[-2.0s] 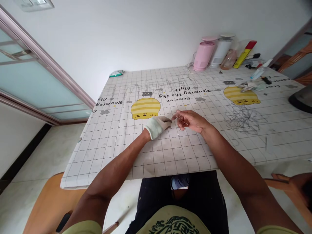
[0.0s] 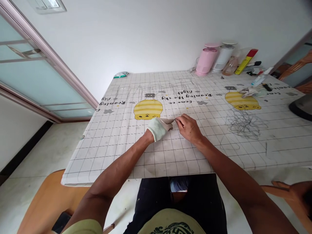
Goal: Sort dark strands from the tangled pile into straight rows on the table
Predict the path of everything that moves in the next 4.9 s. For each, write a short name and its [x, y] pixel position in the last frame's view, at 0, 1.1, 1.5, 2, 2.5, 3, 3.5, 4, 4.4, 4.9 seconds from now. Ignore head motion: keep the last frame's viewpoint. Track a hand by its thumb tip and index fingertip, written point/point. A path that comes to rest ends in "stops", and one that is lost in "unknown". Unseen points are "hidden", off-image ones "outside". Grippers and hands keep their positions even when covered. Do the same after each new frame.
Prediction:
thin dark strand: [175, 120] [174, 117] [174, 118] [167, 119] [167, 122] [168, 124] [167, 119] stops
right hand: [177, 120]/[175, 124] [177, 118]/[176, 121] [175, 120]/[174, 121] [180, 116]/[173, 121] [180, 118]/[179, 125] [173, 130]/[173, 134] [176, 120]/[172, 127] [170, 126]/[165, 120] [170, 126]/[165, 120] [175, 117]/[170, 121]

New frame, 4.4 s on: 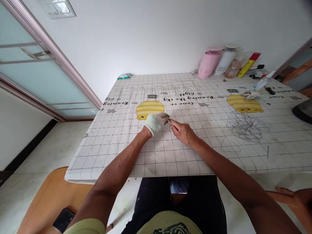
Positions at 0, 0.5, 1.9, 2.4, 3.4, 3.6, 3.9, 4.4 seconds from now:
thin dark strand: [170, 122] [169, 121] [179, 119] [205, 95] [202, 92] hidden hidden hidden
left hand: [167, 117]/[170, 120] [163, 114]/[167, 115] [158, 109]/[161, 115] [160, 112]/[163, 116] [162, 115]/[164, 117] [163, 115]/[165, 118] [164, 114]/[166, 119] [166, 114]/[168, 119]
right hand: [171, 126]/[167, 121] [177, 118]/[172, 122] [180, 122]/[180, 124] [204, 94]/[205, 96] [203, 94]/[206, 94] [217, 99]/[219, 100] [249, 113]/[249, 117] [211, 156]/[217, 146]

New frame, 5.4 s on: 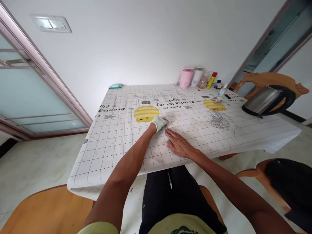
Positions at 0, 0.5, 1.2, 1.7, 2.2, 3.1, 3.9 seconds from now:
thin dark strand: [166, 130] [168, 128] [170, 113] [163, 112] [164, 112] [166, 112] [166, 115]
left hand: [170, 122]/[168, 125] [168, 120]/[168, 123] [167, 113]/[167, 116] [161, 113]/[162, 111] [161, 115]/[162, 112] [161, 116]/[164, 115] [165, 117]/[167, 120]
right hand: [166, 144]/[163, 132] [171, 137]/[166, 131] [172, 110]/[171, 112] [167, 112]/[166, 116] [167, 113]/[166, 117] [170, 111]/[168, 114] [168, 115]/[166, 119]

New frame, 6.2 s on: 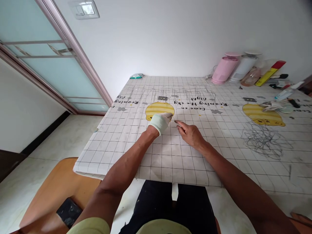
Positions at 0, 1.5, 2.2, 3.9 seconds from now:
thin dark strand: [174, 120] [171, 123] [175, 122] [178, 131]
right hand: [178, 127]/[175, 122] [175, 130]/[174, 132] [177, 126]/[180, 131] [181, 124]/[184, 128]

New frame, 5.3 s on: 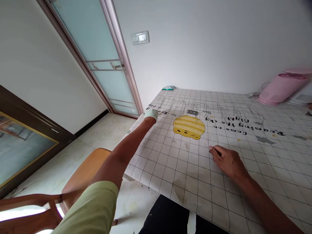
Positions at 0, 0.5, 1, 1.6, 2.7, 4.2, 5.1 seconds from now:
thin dark strand: hidden hidden hidden hidden outside hidden [217, 142]
left hand: [156, 119]/[156, 116] [157, 121]/[157, 117] [158, 120]/[155, 117] [210, 152]/[207, 149] [208, 152]/[207, 148] [210, 152]/[210, 149] [213, 137]/[212, 140]
right hand: [209, 149]/[219, 159] [208, 151]/[220, 159] [209, 149]/[222, 158] [261, 180]/[261, 187] outside unknown

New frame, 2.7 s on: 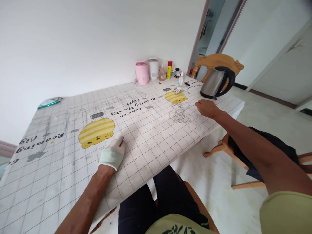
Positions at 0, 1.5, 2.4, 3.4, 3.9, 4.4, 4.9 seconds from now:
thin dark strand: [195, 107] hidden [115, 131] [115, 136] [117, 135] [113, 136] [112, 132]
left hand: [123, 141]/[124, 138] [123, 140]/[124, 137] [111, 130]/[115, 132] [111, 134]/[115, 136] [114, 143]/[117, 144] unknown

